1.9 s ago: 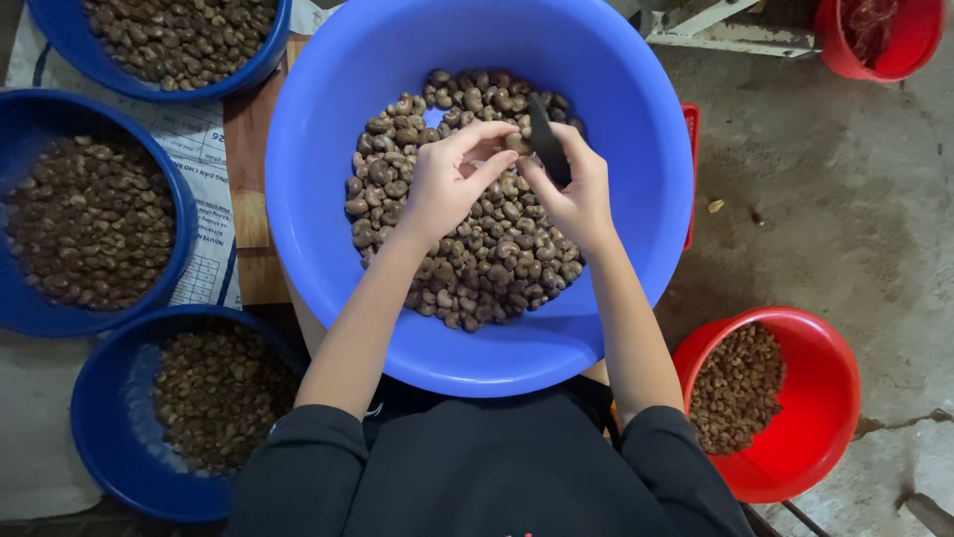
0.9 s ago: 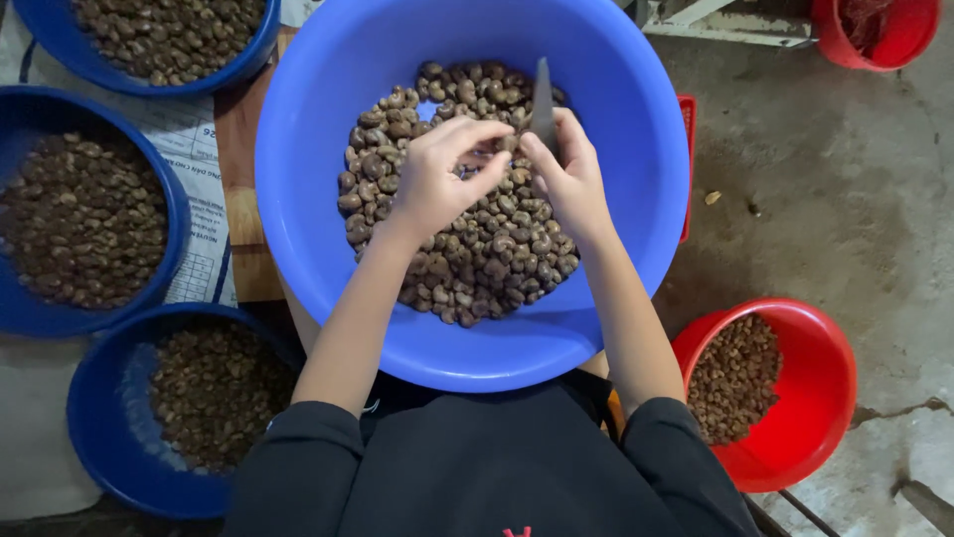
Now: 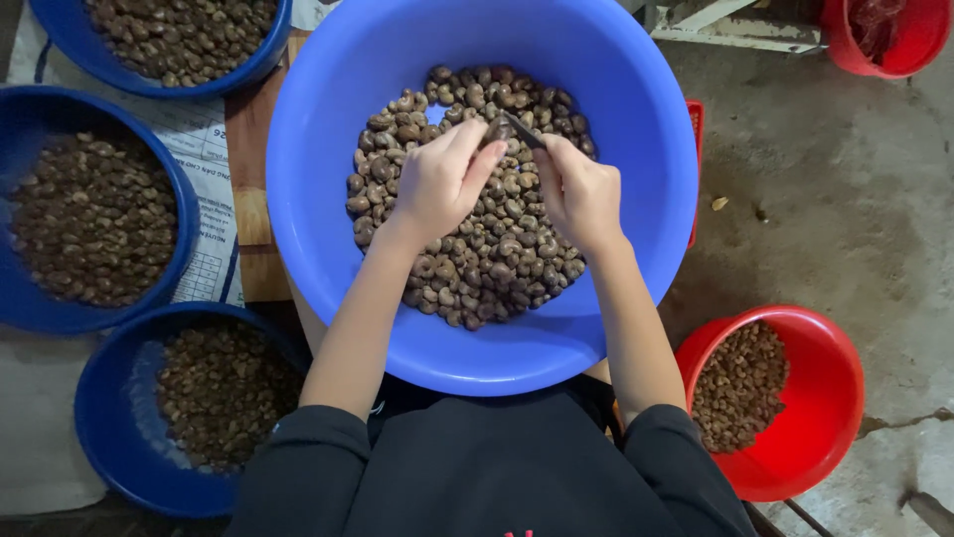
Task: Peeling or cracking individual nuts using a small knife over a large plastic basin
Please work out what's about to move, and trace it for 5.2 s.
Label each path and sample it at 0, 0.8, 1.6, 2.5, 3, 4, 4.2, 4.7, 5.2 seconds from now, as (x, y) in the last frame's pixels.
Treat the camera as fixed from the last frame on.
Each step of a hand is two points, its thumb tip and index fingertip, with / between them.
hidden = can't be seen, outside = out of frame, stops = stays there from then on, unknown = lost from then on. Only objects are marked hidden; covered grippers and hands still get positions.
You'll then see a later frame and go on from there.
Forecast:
small dark-bladed knife: (534, 142) (568, 139) (616, 104) (534, 149) (549, 129) (529, 139) (539, 137) (568, 126) (564, 137)
brown cashew nut: (496, 133) (535, 164) hidden hidden hidden hidden hidden hidden hidden
brown cashew nut: hidden hidden hidden hidden (514, 138) (485, 119) (484, 114) (528, 148) (533, 150)
left hand: (503, 149)/(492, 145) (537, 189)/(530, 172) (460, 199)/(451, 201) (453, 194)/(450, 195) (515, 145)/(514, 120) (485, 128)/(482, 103) (487, 127)/(480, 101) (529, 164)/(532, 136) (517, 141)/(538, 136)
right hand: (538, 152)/(534, 145) (535, 158)/(541, 147) (587, 109)/(600, 111) (523, 153)/(531, 154) (524, 143)/(532, 129) (540, 154)/(535, 155) (542, 151)/(544, 147) (549, 148)/(547, 136) (534, 154)/(535, 131)

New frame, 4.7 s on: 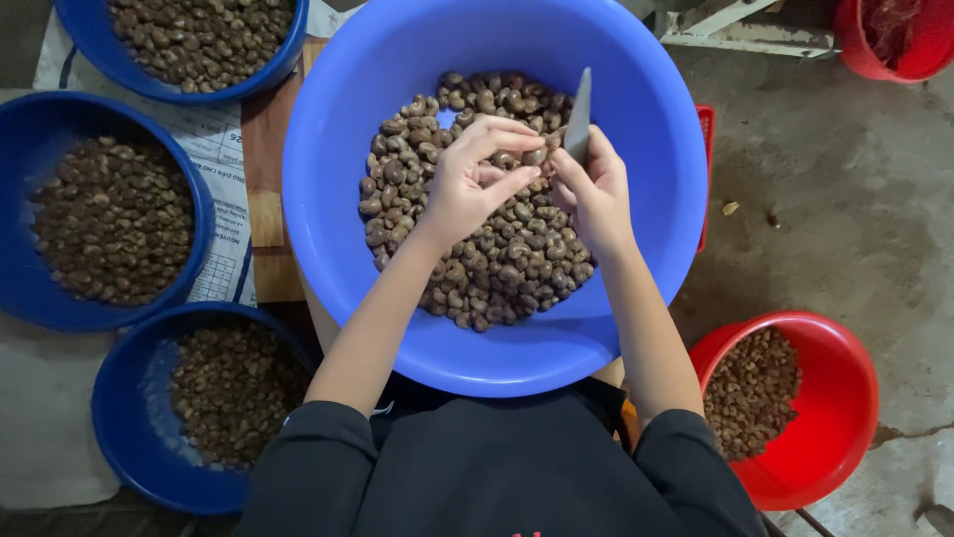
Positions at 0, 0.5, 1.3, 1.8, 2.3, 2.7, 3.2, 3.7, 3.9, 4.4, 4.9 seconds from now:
small dark-bladed knife: (577, 131) (573, 142) (544, 156) (542, 147) (557, 147) (564, 136) (586, 138) (552, 155) (550, 156) (559, 136) (555, 147)
brown cashew nut: (537, 154) (542, 156) (520, 149) (512, 133) (506, 122) (521, 136) (543, 143) (522, 134) (519, 132) (515, 134) (519, 127)
left hand: (538, 170)/(540, 142) (526, 147)/(547, 141) (514, 146)/(523, 133) (511, 141)/(516, 122) (501, 137)/(506, 119) (523, 154)/(522, 126) (538, 160)/(534, 115) (523, 148)/(531, 136) (522, 146)/(532, 138) (511, 149)/(504, 129) (508, 138)/(524, 140)
right hand: (558, 153)/(556, 142) (542, 159)/(544, 136) (526, 157)/(535, 140) (544, 156)/(543, 142) (554, 159)/(553, 143) (566, 150)/(563, 137) (554, 159)/(561, 145) (538, 157)/(532, 145) (542, 160)/(533, 149) (564, 150)/(564, 143) (562, 159)/(558, 149)

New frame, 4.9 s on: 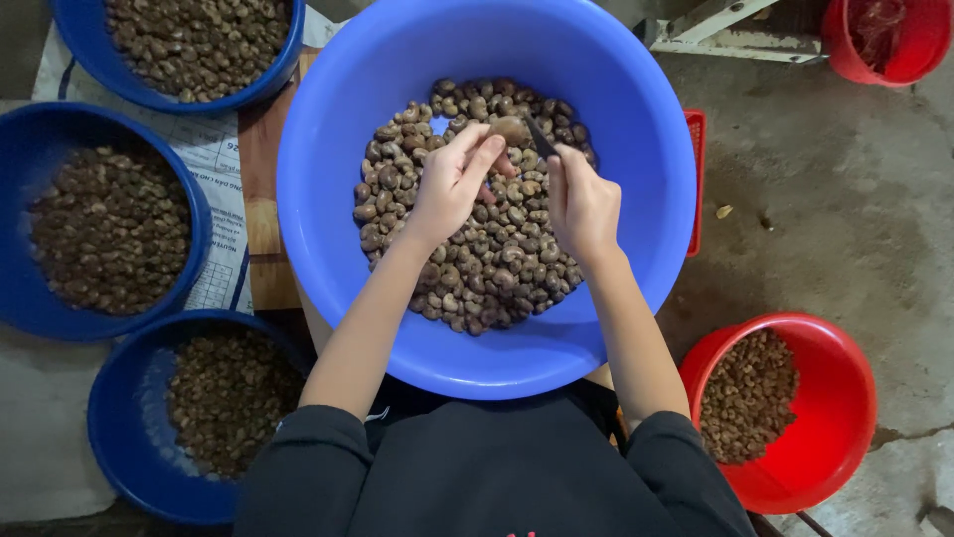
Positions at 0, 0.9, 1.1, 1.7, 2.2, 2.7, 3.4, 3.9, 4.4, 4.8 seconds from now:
small dark-bladed knife: (546, 149) (569, 147) (553, 151) (542, 155) (709, 136) (772, 121) (532, 142) (534, 138) (549, 142) (556, 136)
brown cashew nut: (508, 130) (527, 164) (507, 146) (514, 157) (658, 153) hidden hidden hidden hidden hidden
brown cashew nut: hidden hidden hidden hidden hidden hidden (497, 136) (493, 126) (496, 125) (529, 153)
left hand: (498, 140)/(514, 143) (529, 177)/(542, 200) (512, 164)/(521, 181) (513, 175)/(501, 180) (487, 171)/(466, 177) (444, 207)/(452, 201) (494, 149)/(499, 123) (486, 140)/(489, 113) (494, 143)/(496, 115) (522, 168)/(533, 144)
right hand: (552, 162)/(548, 152) (558, 159)/(545, 146) (554, 167)/(549, 153) (549, 167)/(545, 159) (680, 128)/(684, 136) (747, 119)/(747, 119) (537, 156)/(538, 146) (541, 150)/(542, 137) (548, 153)/(546, 142) (534, 156)/(535, 148)

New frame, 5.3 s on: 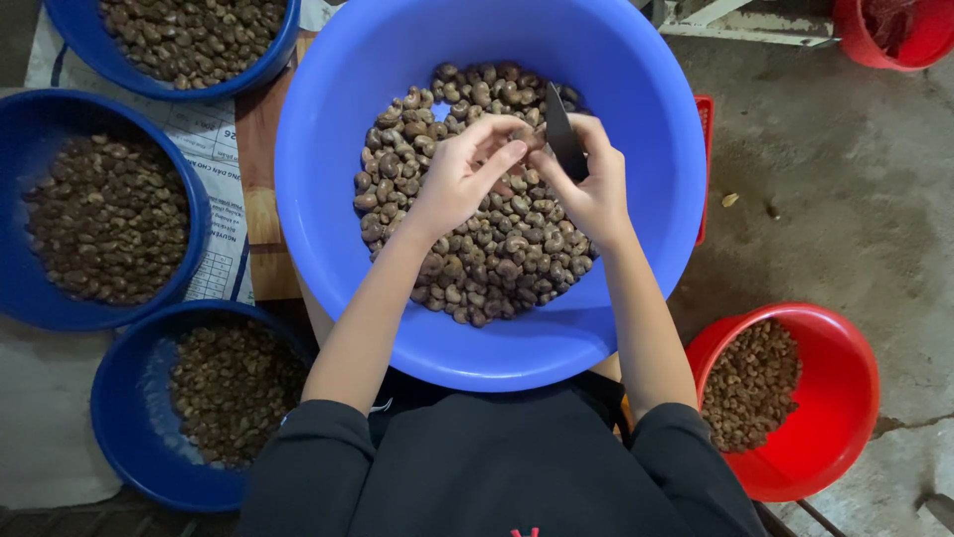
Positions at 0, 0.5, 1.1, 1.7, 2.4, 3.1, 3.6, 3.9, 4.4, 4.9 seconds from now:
small dark-bladed knife: (563, 140) (547, 134) (558, 129) (535, 143) (567, 136) (803, 155) (641, 75) (639, 82) (615, 93) (605, 99)
brown cashew nut: (528, 139) (505, 120) (526, 147) (503, 133) (528, 161) hidden hidden hidden hidden hidden
left hand: (521, 146)/(530, 130) (505, 136)/(502, 113) (533, 162)/(534, 128) (512, 144)/(500, 144) (535, 171)/(524, 159) (528, 165)/(520, 125) (568, 269)/(565, 241) (481, 168)/(469, 145) (536, 241)/(530, 213) (399, 189)/(402, 155)
right hand: (533, 150)/(549, 123) (554, 147)/(549, 135) (544, 144)/(537, 130) (539, 156)/(532, 142) (548, 149)/(543, 133) (776, 145)/(801, 147) (626, 81)/(629, 86) (626, 89)/(626, 100) (606, 99)/(610, 106) (599, 106)/(601, 112)

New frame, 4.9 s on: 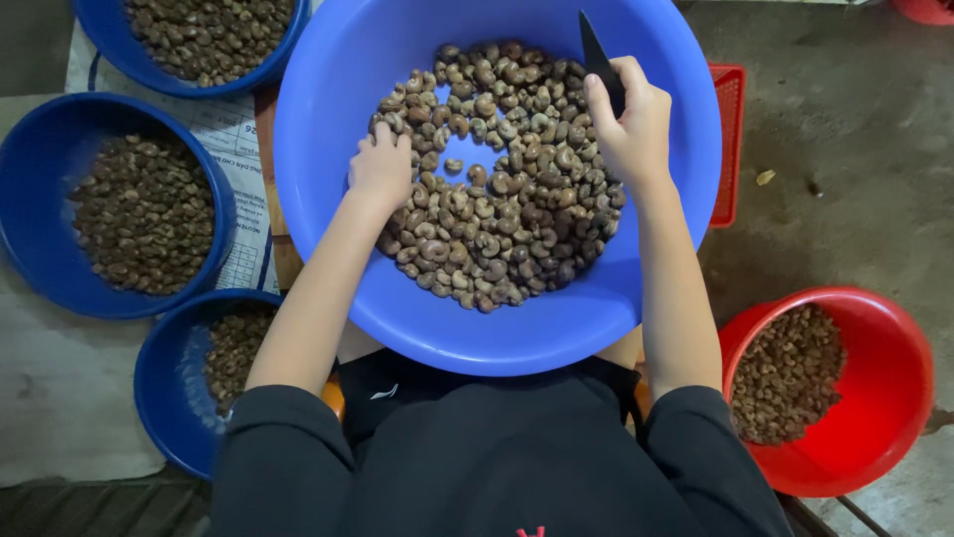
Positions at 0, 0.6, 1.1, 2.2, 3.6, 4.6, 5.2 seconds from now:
small dark-bladed knife: (601, 70) (584, 79) (574, 84) (531, 116) (575, 100) (564, 99) (574, 106)
brown cashew nut: hidden hidden hidden (483, 93) (535, 121) (528, 131) (514, 119)
left hand: (401, 176)/(404, 141) (495, 170)/(480, 194) (498, 284)/(503, 259) (484, 110)/(481, 80) (522, 131)/(530, 104) (527, 142)/(526, 108) (522, 138)/(510, 120)
right hand: (594, 78)/(598, 85) (577, 88)/(585, 95) (568, 93)/(573, 96) (540, 133)/(545, 131) (552, 124)/(555, 109) (550, 121)/(546, 103) (556, 115)/(553, 110)

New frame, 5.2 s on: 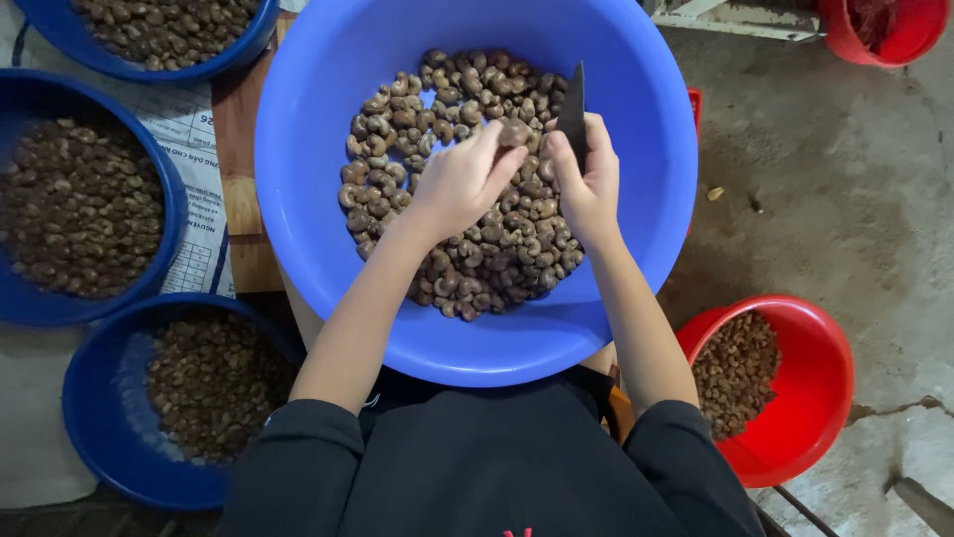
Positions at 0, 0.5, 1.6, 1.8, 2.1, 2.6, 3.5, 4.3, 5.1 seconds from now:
small dark-bladed knife: (572, 124) (558, 118) (546, 139) (545, 139) (588, 130) (574, 122) (546, 131) (561, 120) (551, 133)
brown cashew nut: (513, 133) (509, 123) (508, 118) (514, 123) (542, 160) (532, 149) (492, 103) (524, 144) (508, 110)
left hand: (522, 153)/(506, 133) (511, 143)/(501, 148) (503, 137)/(507, 164) (505, 141)/(517, 157) (530, 163)/(543, 202) (534, 162)/(532, 175) (488, 118)/(502, 145) (525, 148)/(513, 181) (509, 132)/(501, 108)
right hand: (556, 132)/(551, 127) (571, 129)/(553, 127) (548, 153)/(545, 146) (546, 154)/(544, 146) (563, 151)/(550, 116) (558, 130)/(544, 120) (551, 146)/(546, 141) (565, 139)/(562, 117) (548, 148)/(547, 133)

